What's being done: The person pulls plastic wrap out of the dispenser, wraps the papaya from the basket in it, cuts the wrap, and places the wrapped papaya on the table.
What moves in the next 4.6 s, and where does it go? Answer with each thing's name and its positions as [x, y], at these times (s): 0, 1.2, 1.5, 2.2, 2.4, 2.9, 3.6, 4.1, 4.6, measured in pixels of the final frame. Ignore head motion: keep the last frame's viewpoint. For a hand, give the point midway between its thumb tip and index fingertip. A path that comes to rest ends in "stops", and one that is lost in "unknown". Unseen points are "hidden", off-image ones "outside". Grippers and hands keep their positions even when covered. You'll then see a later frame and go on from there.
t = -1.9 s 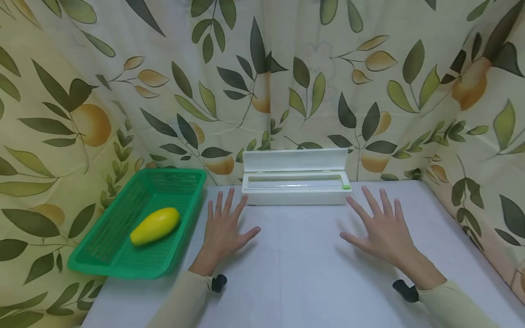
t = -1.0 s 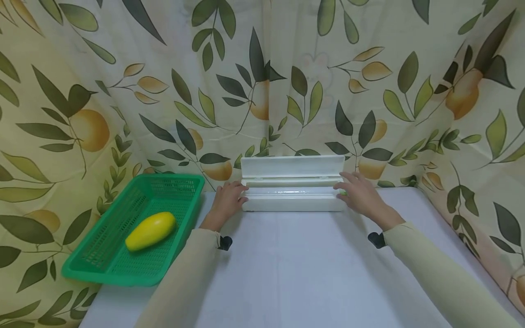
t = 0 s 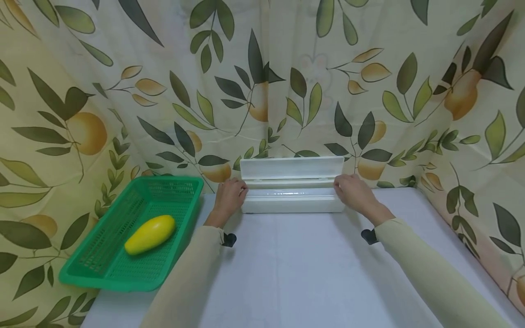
clear plastic wrap sheet: [291, 191] [292, 182] [293, 181] [294, 182] [294, 183] [294, 183] [296, 177] stops
left hand: [257, 190] [253, 177] [253, 174] [252, 174] [254, 176] [253, 177] [249, 166] [248, 159] [246, 155]
right hand: [344, 188] [351, 174] [352, 171] [355, 170] [353, 173] [356, 172] [363, 159] [367, 152] [370, 148]

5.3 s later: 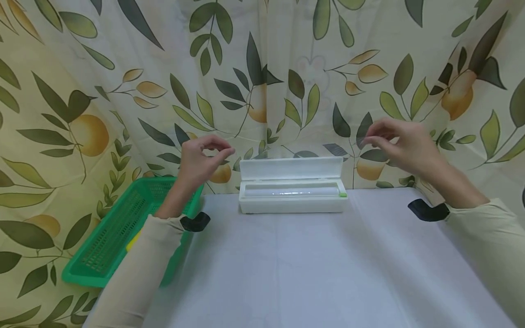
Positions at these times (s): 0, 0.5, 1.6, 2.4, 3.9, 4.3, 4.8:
clear plastic wrap sheet: [295, 170] [296, 167] [299, 170] [299, 235] [298, 256] stops
left hand: [241, 148] [238, 142] [227, 151] [237, 270] [254, 314] stops
right hand: [375, 141] [383, 132] [403, 136] [393, 287] [368, 308] stops

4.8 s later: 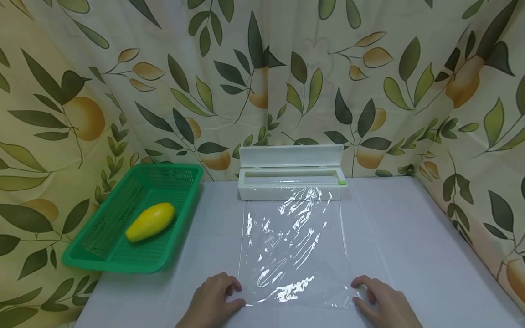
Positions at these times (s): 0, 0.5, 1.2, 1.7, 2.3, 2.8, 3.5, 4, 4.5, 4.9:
yellow papaya: [151, 221] [151, 221] [151, 221] [156, 224] [156, 220] [155, 220] [145, 201] [170, 180] [232, 187] [274, 208]
left hand: [252, 298] [235, 253] [181, 208] [174, 217] [171, 217] [171, 214] [158, 193] [177, 175] [242, 186] [287, 210]

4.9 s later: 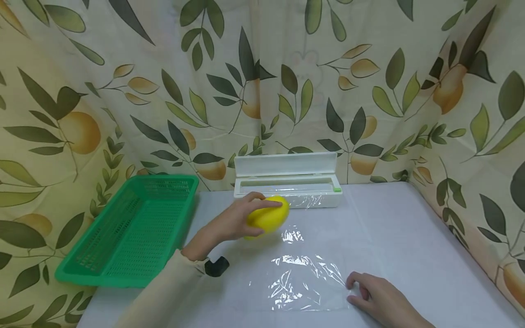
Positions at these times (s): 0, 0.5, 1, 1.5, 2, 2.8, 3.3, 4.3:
yellow papaya: [267, 216] [293, 232] [295, 239] stops
left hand: [281, 218] [307, 237] [310, 243] [310, 242] [310, 241] [266, 260] [245, 303] [245, 268]
right hand: [356, 295] [356, 293] [356, 294] [355, 293] [356, 297] [358, 302] [358, 306] [364, 273]

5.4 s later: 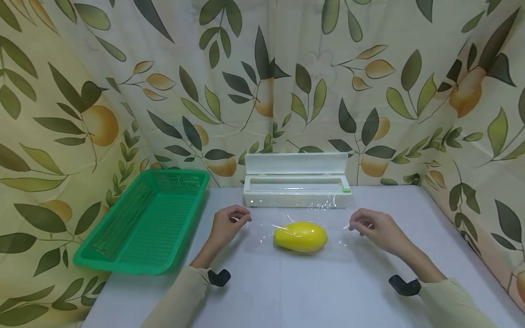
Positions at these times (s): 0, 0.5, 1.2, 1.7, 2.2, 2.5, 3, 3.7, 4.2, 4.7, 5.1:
left hand: [259, 214] [261, 216] [264, 219] [264, 226] [266, 226] [264, 225] [263, 224] [262, 213] [293, 229] [306, 238] [306, 231]
right hand: [359, 225] [361, 224] [353, 226] [352, 231] [351, 233] [353, 231] [358, 226] [349, 230] [330, 236] [325, 238] [324, 230]

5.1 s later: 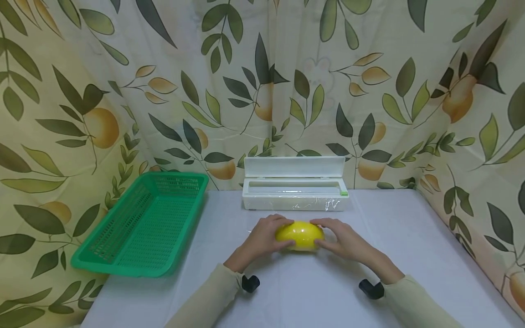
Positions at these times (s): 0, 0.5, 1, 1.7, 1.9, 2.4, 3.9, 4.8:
yellow papaya: [299, 236] [298, 231] [299, 226] [300, 221] [300, 219] stops
clear plastic wrap sheet: [299, 231] [298, 226] [298, 222] [298, 218] stops
left hand: [304, 233] [303, 224] [304, 219] [306, 220] [305, 219] [304, 216] stops
right hand: [322, 232] [319, 224] [320, 219] [317, 219] [317, 215] [316, 214] [316, 211] [350, 196]

